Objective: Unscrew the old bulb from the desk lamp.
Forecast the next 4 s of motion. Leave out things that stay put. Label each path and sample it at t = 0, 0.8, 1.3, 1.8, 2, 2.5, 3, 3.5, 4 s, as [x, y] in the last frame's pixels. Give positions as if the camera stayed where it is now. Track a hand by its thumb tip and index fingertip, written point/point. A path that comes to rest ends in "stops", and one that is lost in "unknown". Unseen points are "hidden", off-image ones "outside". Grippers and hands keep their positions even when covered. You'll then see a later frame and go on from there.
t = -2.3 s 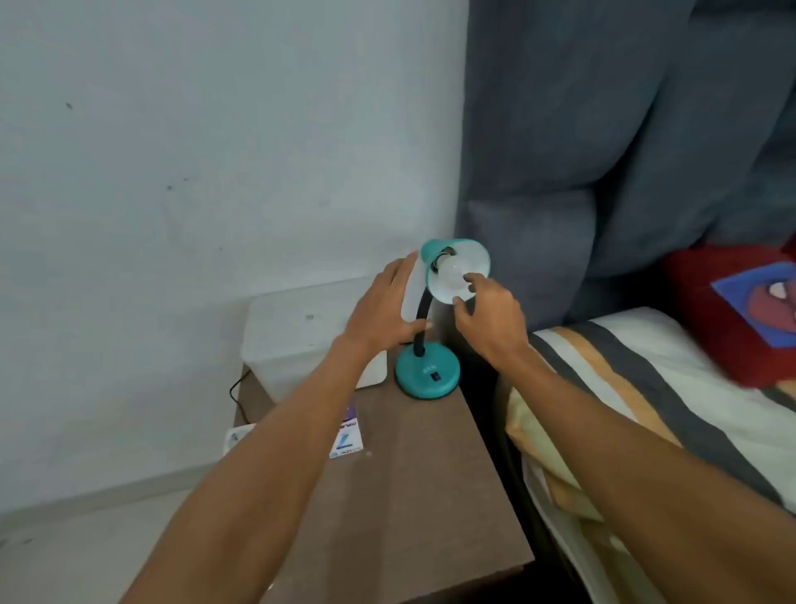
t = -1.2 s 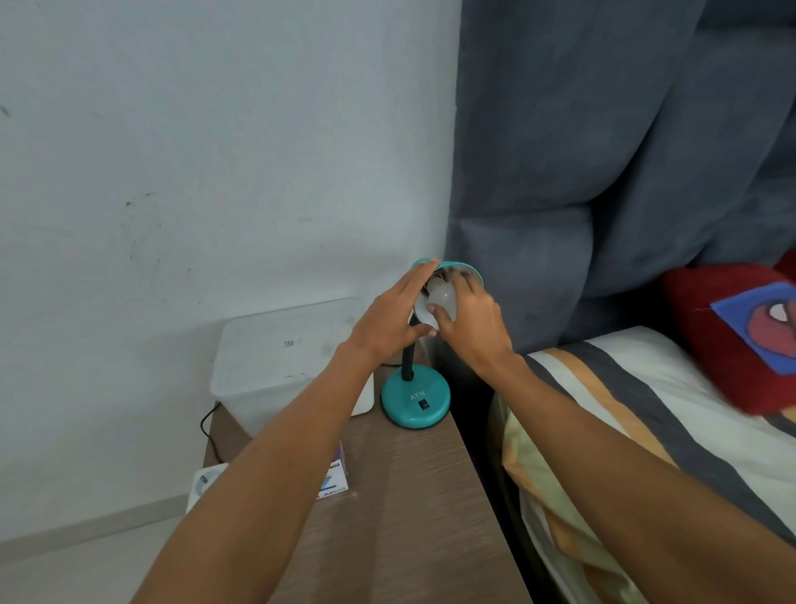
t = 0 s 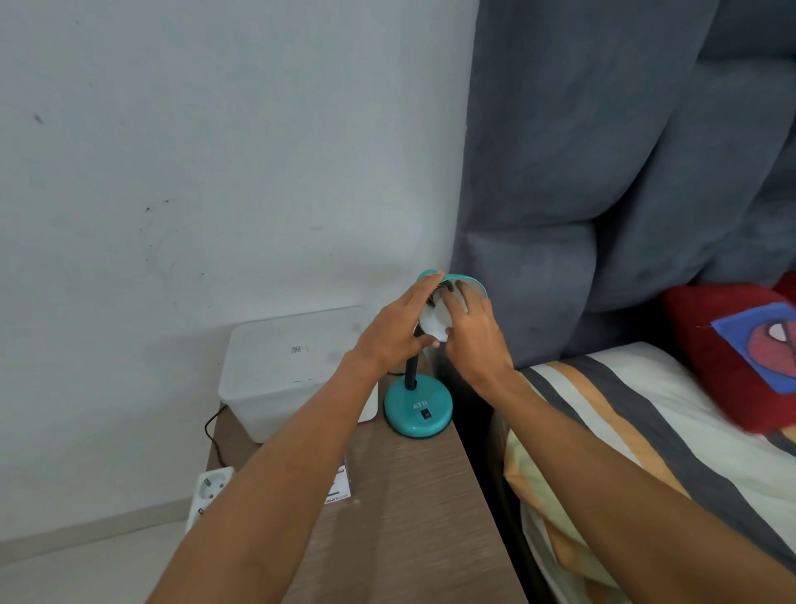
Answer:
right hand: [444, 338]/[446, 287] [443, 329]/[457, 286] [444, 336]/[449, 288] [440, 324]/[444, 288] [438, 323]/[457, 289] [447, 328]/[454, 284] [445, 327]/[461, 290] [446, 333]/[456, 288] [451, 340]/[455, 296]

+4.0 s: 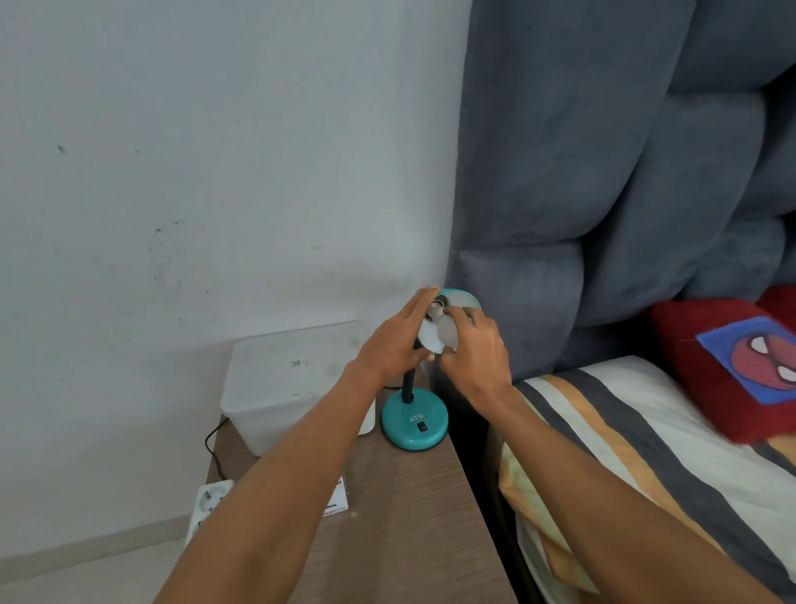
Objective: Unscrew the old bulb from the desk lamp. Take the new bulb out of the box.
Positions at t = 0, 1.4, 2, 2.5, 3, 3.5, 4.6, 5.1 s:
white light bulb: [445, 326] [385, 471] [381, 485] stops
white light bulb: hidden hidden hidden hidden [318, 465] [318, 465] [315, 427] [351, 458]
purple and white bulb carton: [338, 497] [325, 478] [324, 483] [322, 483] [322, 480] [320, 482] [325, 479] [327, 478]
left hand: [434, 357]/[432, 288] [333, 505]/[306, 444] [333, 502]/[304, 443] [332, 502]/[305, 443] [333, 501]/[293, 437] [331, 503]/[305, 435] [334, 506]/[305, 432] [333, 503]/[298, 430]
right hand: [445, 353]/[449, 311] [380, 489]/[393, 452] [327, 465]/[318, 451] [320, 478]/[312, 454] [317, 444]/[315, 433] [314, 461]/[315, 438] [304, 418]/[311, 397] [332, 402]/[330, 413]

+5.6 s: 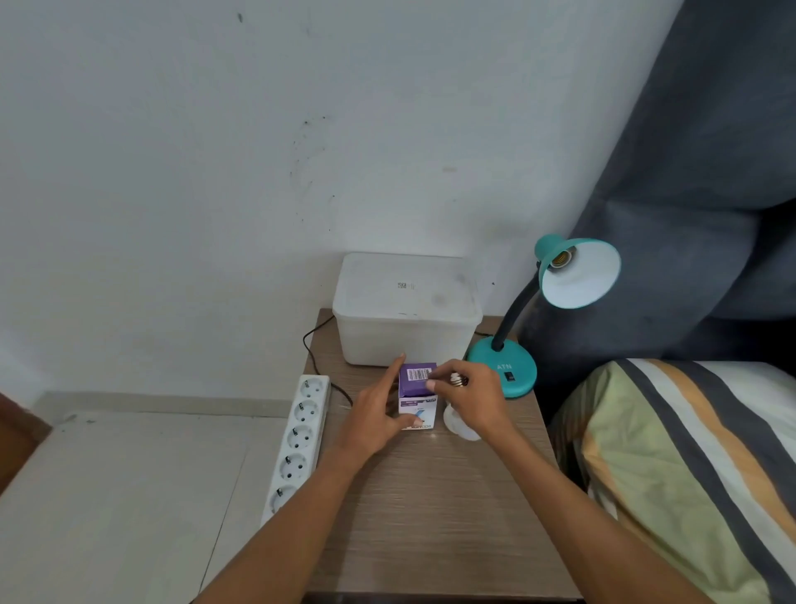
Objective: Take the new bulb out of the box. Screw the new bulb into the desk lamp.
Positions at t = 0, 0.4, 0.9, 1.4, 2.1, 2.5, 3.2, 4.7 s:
white light bulb: [456, 412] [459, 428] [465, 418] [489, 413] [609, 302] [595, 280] [578, 275] [579, 273]
purple and white bulb carton: [418, 395] [419, 397] [414, 371] [409, 368] [398, 344] stops
left hand: [421, 423]/[401, 352] [426, 419]/[405, 355] [416, 388]/[402, 337] [415, 387]/[391, 334] [549, 331]/[547, 251] [564, 311]/[574, 231] [564, 299]/[574, 238] [559, 302]/[571, 239]
right hand: [429, 381]/[431, 374] [423, 392]/[434, 380] [457, 380]/[459, 369] [489, 366]/[493, 361] [594, 311]/[609, 274] [577, 292]/[607, 261] [570, 303]/[585, 261] [573, 276]/[594, 262]

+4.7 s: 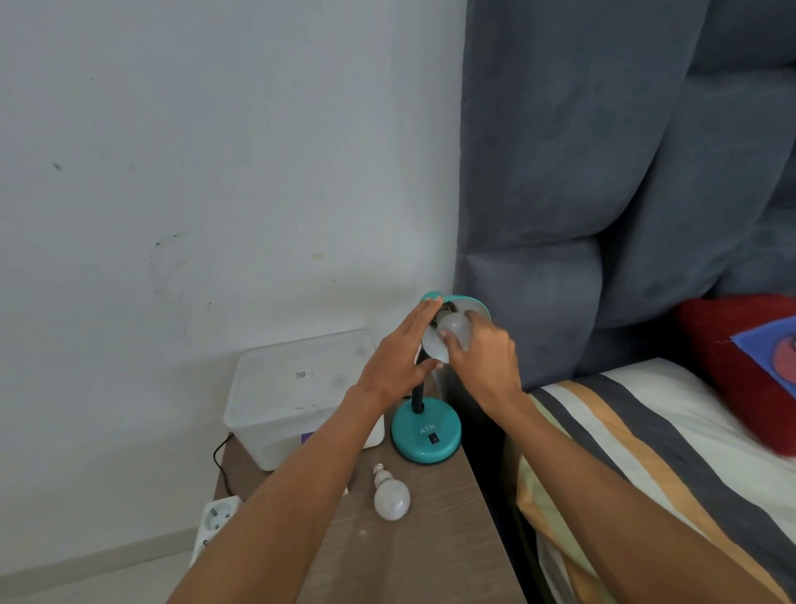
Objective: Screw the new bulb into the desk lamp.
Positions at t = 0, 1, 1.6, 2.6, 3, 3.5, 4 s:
right hand: [447, 334]/[465, 315] [446, 336]/[462, 312] [443, 352]/[446, 314] [442, 335]/[462, 317] [443, 337]/[462, 311] [442, 330]/[463, 306] [438, 339]/[448, 308]

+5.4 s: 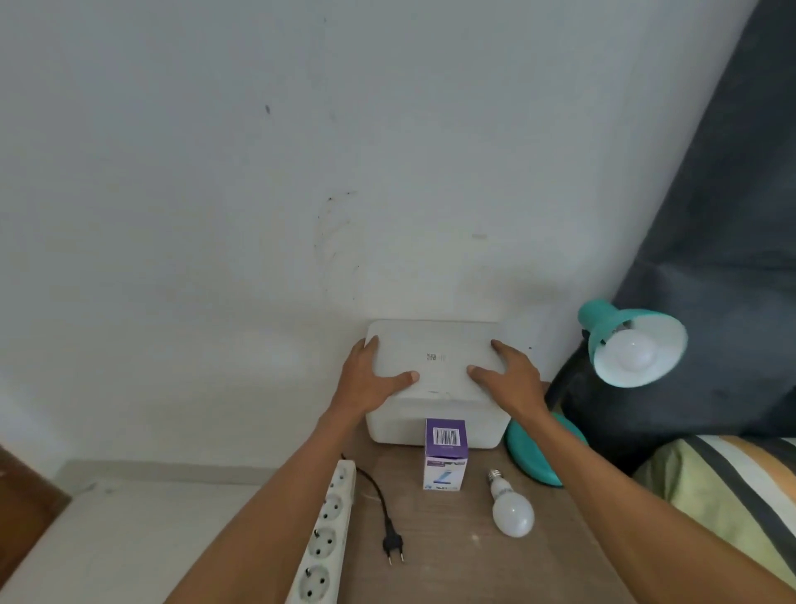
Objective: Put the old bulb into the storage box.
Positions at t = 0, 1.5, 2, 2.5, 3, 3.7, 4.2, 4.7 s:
white light bulb: [511, 508] [511, 508] [511, 508] [511, 508] [503, 504] [500, 430] [451, 354] [444, 376]
white storage box lid: [434, 357] outside outside stops
left hand: [417, 372]/[374, 337] outside/[369, 584] outside/[371, 586] [422, 538]/[369, 482] [421, 386]/[356, 338] [431, 393]/[370, 347] stops
right hand: [470, 367]/[494, 343] outside outside [525, 550]/[542, 511] [490, 482]/[502, 455] [489, 428]/[491, 402] [443, 348]/[446, 334] [431, 374]/[447, 359]

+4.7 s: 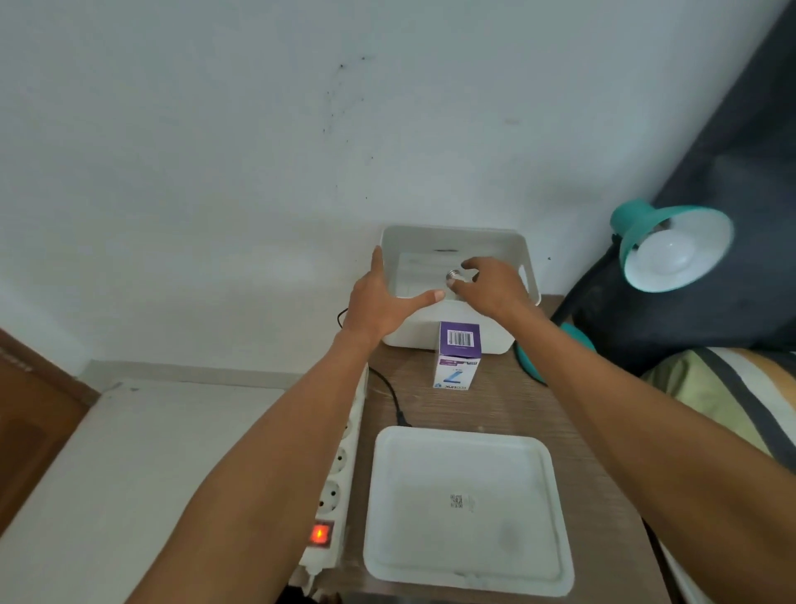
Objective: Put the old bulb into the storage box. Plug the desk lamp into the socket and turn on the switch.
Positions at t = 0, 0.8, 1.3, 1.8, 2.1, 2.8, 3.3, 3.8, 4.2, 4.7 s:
white light bulb: [461, 279] [473, 299] [473, 299] [473, 299] hidden hidden hidden hidden hidden hidden
white storage box lid: [466, 507] [466, 501] [464, 503] [468, 449] [469, 318] [453, 259] stops
black power plug with cord: [402, 420] [402, 420] [402, 420] [402, 420] [402, 420] [402, 420] [402, 420] [402, 420] [399, 411] [358, 389]
left hand: [443, 294]/[388, 249] [442, 509]/[381, 447] [451, 531]/[385, 464] [452, 484]/[381, 413] [455, 345]/[386, 296] [440, 269]/[395, 251] [418, 264]/[386, 248] [354, 428]/[335, 383] [359, 503]/[331, 424] [360, 505]/[328, 421]
right hand: [448, 276]/[464, 263] [516, 502]/[547, 463] [511, 533]/[545, 490] [514, 485]/[555, 439] [519, 341]/[559, 305] [489, 264]/[523, 245] [494, 256]/[518, 235] [384, 369]/[390, 364] [384, 420]/[396, 409] [355, 385]/[357, 377]

